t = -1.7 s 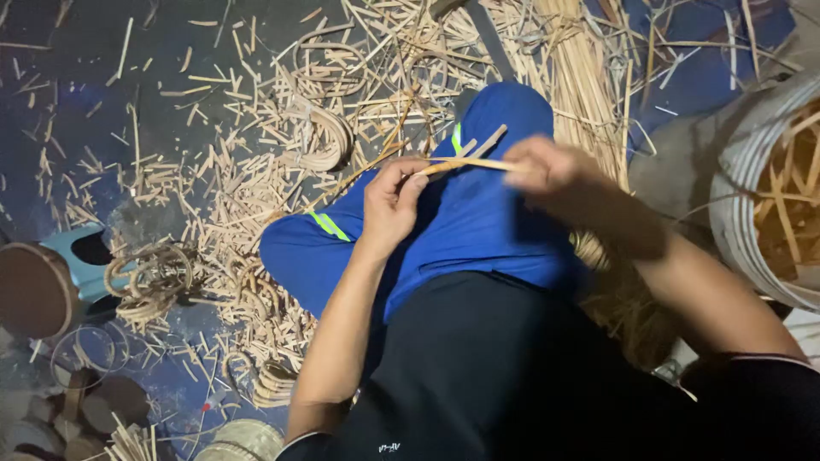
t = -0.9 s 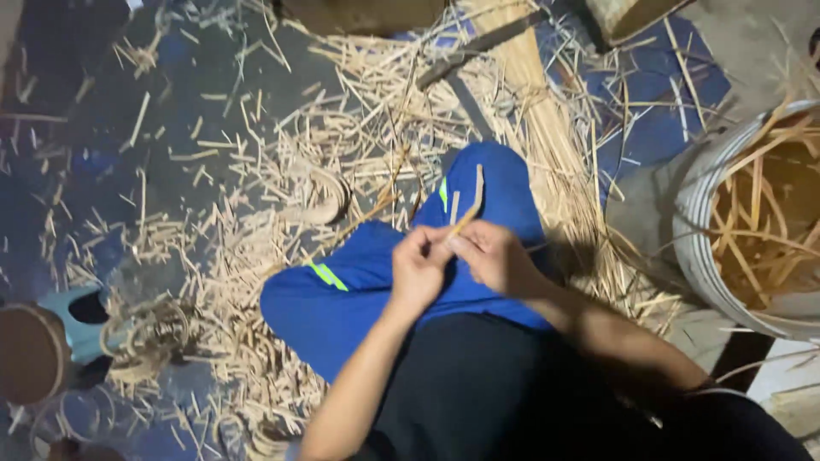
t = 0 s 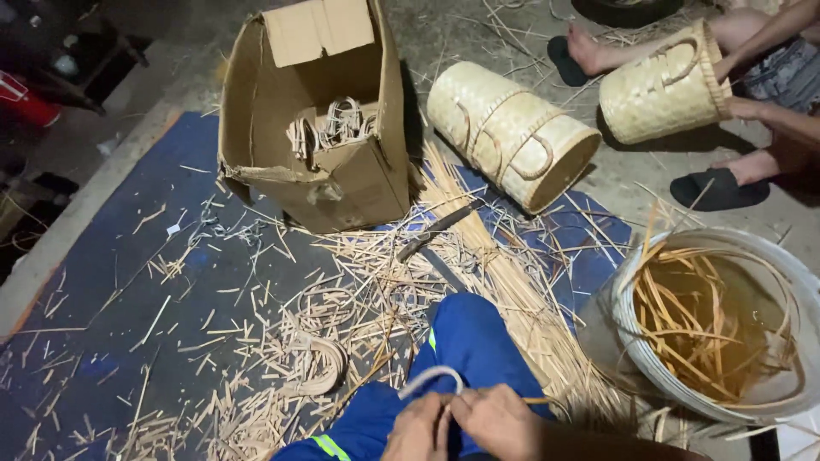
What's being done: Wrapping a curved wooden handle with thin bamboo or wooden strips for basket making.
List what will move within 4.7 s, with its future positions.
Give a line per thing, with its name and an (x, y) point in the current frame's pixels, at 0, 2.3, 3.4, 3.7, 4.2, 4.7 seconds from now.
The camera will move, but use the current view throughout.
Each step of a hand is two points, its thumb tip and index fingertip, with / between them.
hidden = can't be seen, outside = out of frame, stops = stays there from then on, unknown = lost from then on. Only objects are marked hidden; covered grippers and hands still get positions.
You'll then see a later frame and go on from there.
U-shaped wooden handle: (448, 374) hidden (310, 357) (313, 353) (317, 345) (332, 363)
thin yellow bamboo strip: (528, 401) hidden (314, 372) (317, 369) (322, 362) (335, 373)
right hand: (466, 421)/(461, 408) (529, 189)/(530, 142) (335, 374)/(333, 381) (331, 381)/(330, 384) (339, 370)/(336, 371) (357, 370)/(353, 364)

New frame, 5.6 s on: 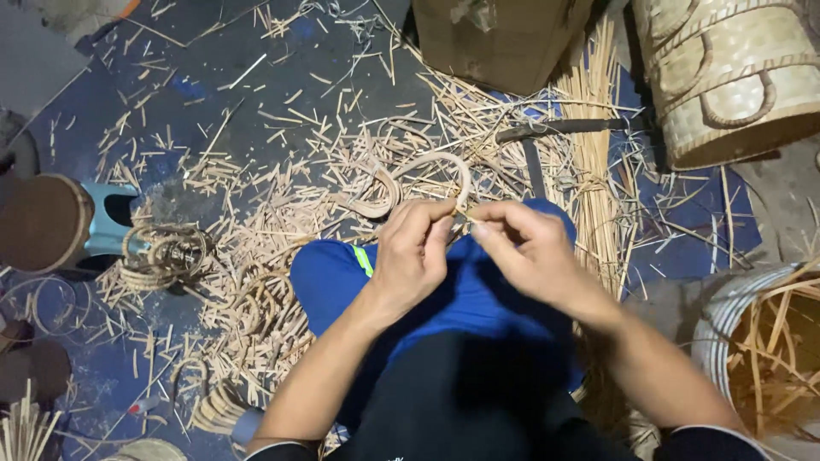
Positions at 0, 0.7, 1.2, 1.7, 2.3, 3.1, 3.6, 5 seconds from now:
U-shaped wooden handle: (464, 179) (468, 198) (443, 176) (436, 189) (474, 215) (487, 216) (487, 210) (477, 262)
thin yellow bamboo strip: (466, 215) (463, 213) (440, 219) (447, 218) (467, 214) (476, 240) (474, 238) (466, 266)
left hand: (450, 217)/(453, 203) (439, 205)/(451, 196) (411, 192)/(419, 181) (405, 196)/(415, 187) (458, 218)/(459, 207) (478, 253)/(474, 231) (472, 251)/(469, 233) (466, 269)/(472, 258)
right hand: (477, 228)/(472, 215) (472, 228)/(462, 215) (453, 254)/(448, 241) (476, 244)/(466, 240) (491, 243)/(487, 231) (492, 239)/(483, 239) (486, 245)/(480, 240) (484, 277)/(492, 295)

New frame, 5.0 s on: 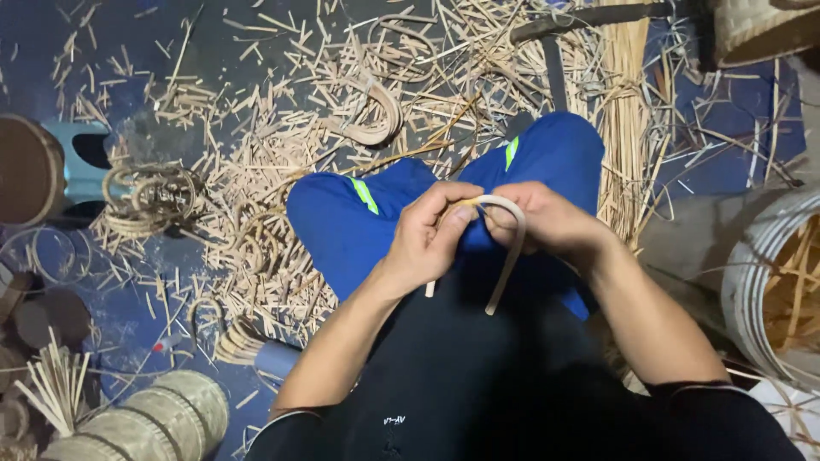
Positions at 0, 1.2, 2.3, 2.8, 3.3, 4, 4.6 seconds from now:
U-shaped wooden handle: (482, 200) (454, 120) (480, 186) (479, 155) (469, 156) (486, 183) (472, 129)
thin yellow bamboo strip: (470, 204) (448, 188) (481, 171) (478, 180) (458, 174) (478, 161) (470, 159)
left hand: (469, 210)/(476, 195) (416, 145)/(420, 131) (466, 198)/(472, 186) (451, 174)/(460, 155) (443, 170)/(449, 158) (459, 185)/(470, 178) (440, 145)/(450, 132)
right hand: (491, 214)/(501, 232) (473, 238)/(470, 224) (501, 166)/(501, 155) (491, 210)/(476, 175) (474, 215)/(457, 186) (487, 129)/(484, 129) (479, 206)/(464, 207)

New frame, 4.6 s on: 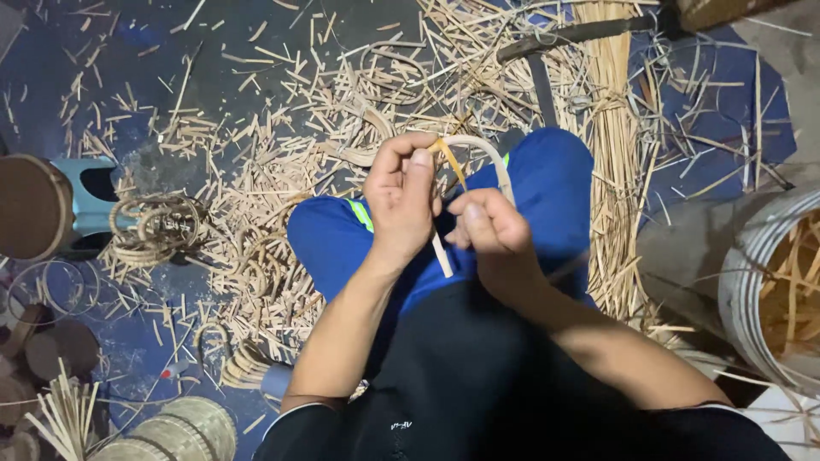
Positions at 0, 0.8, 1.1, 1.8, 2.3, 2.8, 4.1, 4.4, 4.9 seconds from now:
U-shaped wooden handle: (456, 140) (477, 173) (487, 160) (467, 146) (472, 163) (464, 176) (469, 203) (469, 208) (472, 201)
thin yellow bamboo strip: (456, 168) (471, 180) (480, 188) (466, 176) (466, 193) (460, 177) (457, 203) (466, 218) (468, 193)
left hand: (427, 155)/(436, 143) (466, 190)/(462, 177) (462, 175)/(466, 155) (441, 164)/(447, 147) (439, 171)/(452, 156) (447, 185)/(452, 171) (452, 210)/(459, 196) (448, 213)/(455, 197) (455, 206)/(455, 190)
right hand: (467, 211)/(454, 214) (489, 170)/(497, 163) (489, 223)/(494, 218) (487, 206)/(469, 213) (478, 219)/(466, 219) (478, 168)/(481, 161) (477, 196)/(454, 175) (477, 231)/(468, 221) (483, 185)/(480, 171)

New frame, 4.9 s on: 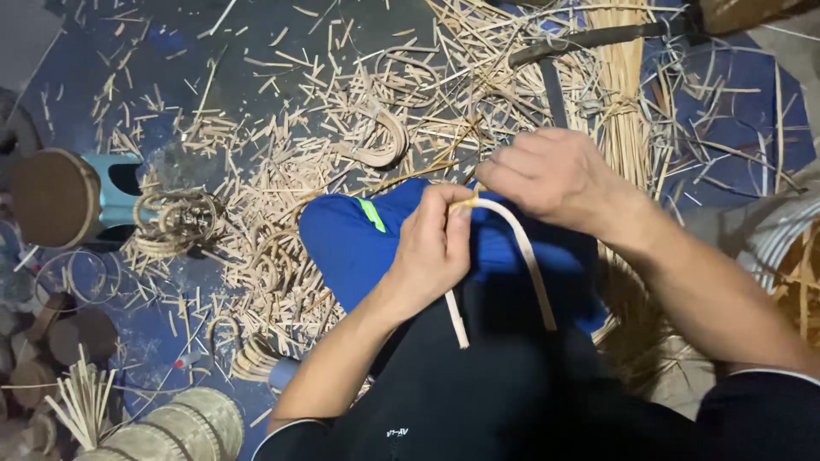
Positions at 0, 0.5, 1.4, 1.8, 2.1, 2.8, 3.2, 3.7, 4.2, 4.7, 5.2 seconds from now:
U-shaped wooden handle: (479, 202) (465, 179) (480, 181) (469, 153) (468, 158) (465, 181) (479, 194) (485, 223) (497, 188) (487, 229) (462, 227)
thin yellow bamboo strip: (475, 195) (472, 187) (474, 154) (462, 173) (459, 189) (466, 198) (475, 190) (479, 218) (498, 228) (475, 228) (463, 243)
left hand: (463, 207)/(463, 191) (454, 186)/(466, 159) (451, 194)/(462, 181) (443, 168)/(454, 142) (435, 168)/(445, 146) (450, 186)/(463, 174) (464, 201)/(472, 187) (468, 226)/(471, 210) (482, 213)/(485, 199) (481, 229)/(485, 215) (448, 232)/(452, 219)
right hand: (490, 187)/(487, 172) (470, 209)/(467, 228) (486, 128)/(480, 129) (473, 215)/(463, 192) (471, 225)/(463, 196) (472, 213)/(466, 217) (482, 176)/(483, 171) (499, 215)/(486, 197) (505, 236)/(521, 226) (516, 219)/(514, 212) (490, 256)/(493, 279)

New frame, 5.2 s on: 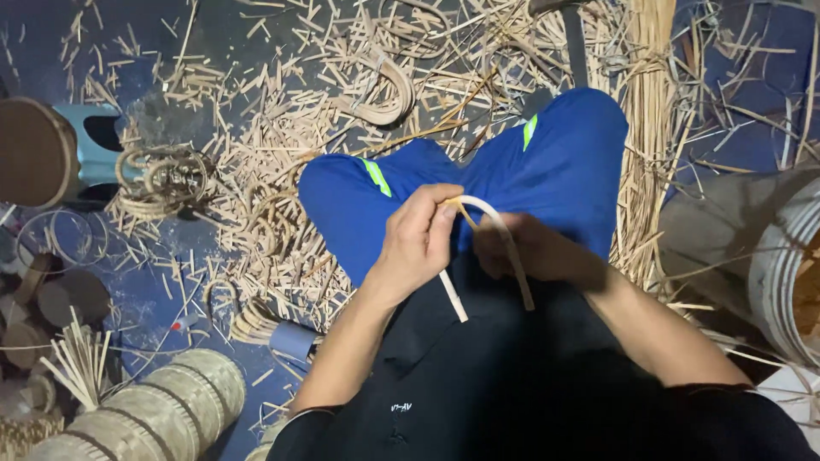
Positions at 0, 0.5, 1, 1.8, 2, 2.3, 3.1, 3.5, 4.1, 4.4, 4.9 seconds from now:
U-shaped wooden handle: (466, 200) (459, 199) (454, 199) (447, 146) (440, 149) (461, 168) (479, 182) (492, 199) (462, 148) (481, 171) (480, 152)
thin yellow bamboo strip: (466, 216) (453, 205) (452, 178) (442, 175) (448, 180) (460, 144) (481, 156) (485, 197) (461, 171) (471, 174) (478, 172)
left hand: (451, 205)/(456, 190) (445, 205)/(450, 189) (439, 206)/(446, 192) (426, 160)/(433, 143) (420, 158)/(429, 143) (444, 176)/(454, 166) (457, 185)/(469, 176) (485, 207)/(488, 193) (441, 156)/(448, 140) (457, 170)/(467, 160) (458, 159)/(465, 147)
right hand: (495, 230)/(497, 253) (459, 221)/(461, 234) (458, 183)/(460, 186) (464, 216)/(451, 218) (466, 212)/(460, 216) (474, 117)/(472, 114) (494, 131)/(493, 130) (509, 194)/(514, 182) (483, 211)/(474, 202) (492, 182)/(485, 183) (493, 231)/(484, 205)

